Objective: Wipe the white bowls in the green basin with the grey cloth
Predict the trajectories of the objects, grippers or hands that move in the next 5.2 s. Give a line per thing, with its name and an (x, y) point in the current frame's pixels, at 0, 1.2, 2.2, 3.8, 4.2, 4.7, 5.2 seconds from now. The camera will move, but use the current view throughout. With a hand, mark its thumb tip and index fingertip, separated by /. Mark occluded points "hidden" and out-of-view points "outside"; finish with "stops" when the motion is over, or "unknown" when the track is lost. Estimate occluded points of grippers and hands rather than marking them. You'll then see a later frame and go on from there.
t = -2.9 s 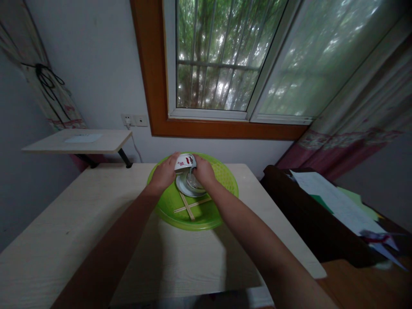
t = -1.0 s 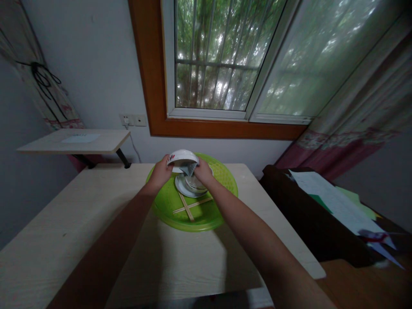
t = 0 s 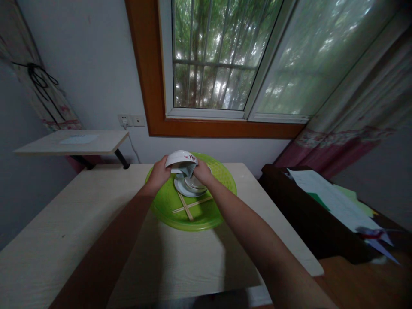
left hand: (170, 166)/(174, 158) (169, 169)/(175, 159) (170, 168)/(174, 159) (181, 167)/(181, 156) (179, 168)/(181, 156) (182, 169)/(181, 155) (171, 170)/(176, 155)

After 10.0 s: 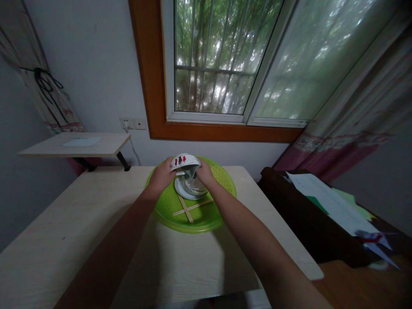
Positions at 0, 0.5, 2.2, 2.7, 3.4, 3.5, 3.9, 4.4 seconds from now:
right hand: (193, 166)/(189, 160) (192, 169)/(188, 159) (187, 163)/(183, 156) (188, 165)/(183, 157) (187, 166)/(183, 158) (187, 167)/(183, 159) stops

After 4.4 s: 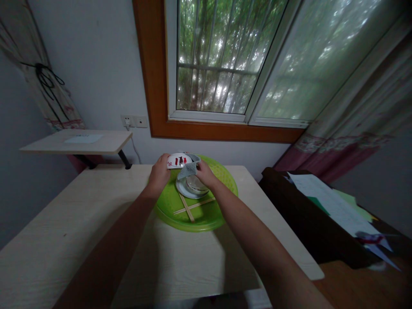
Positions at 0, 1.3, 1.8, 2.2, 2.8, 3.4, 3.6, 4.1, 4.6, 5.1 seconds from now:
left hand: (166, 168)/(172, 159) (167, 164)/(172, 157) (167, 164)/(171, 158) (171, 167)/(177, 159) (175, 166)/(177, 157) (171, 170)/(178, 157) (174, 167)/(178, 158) (173, 167)/(175, 160) (173, 170)/(179, 155) (174, 168)/(177, 157)
right hand: (186, 168)/(184, 156) (187, 171)/(187, 152) (188, 167)/(188, 151) (193, 167)/(188, 157) (194, 163)/(190, 158) (196, 169)/(189, 156) (196, 165)/(191, 158) (194, 165)/(190, 160) (196, 167)/(190, 158) (194, 164)/(190, 160)

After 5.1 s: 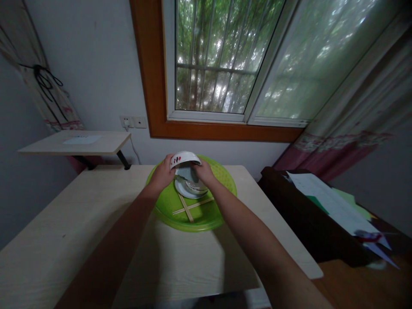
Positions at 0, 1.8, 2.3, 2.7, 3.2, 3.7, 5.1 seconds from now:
left hand: (173, 168)/(176, 157) (173, 166)/(173, 154) (171, 168)/(174, 161) (171, 168)/(176, 157) (177, 170)/(187, 160) stops

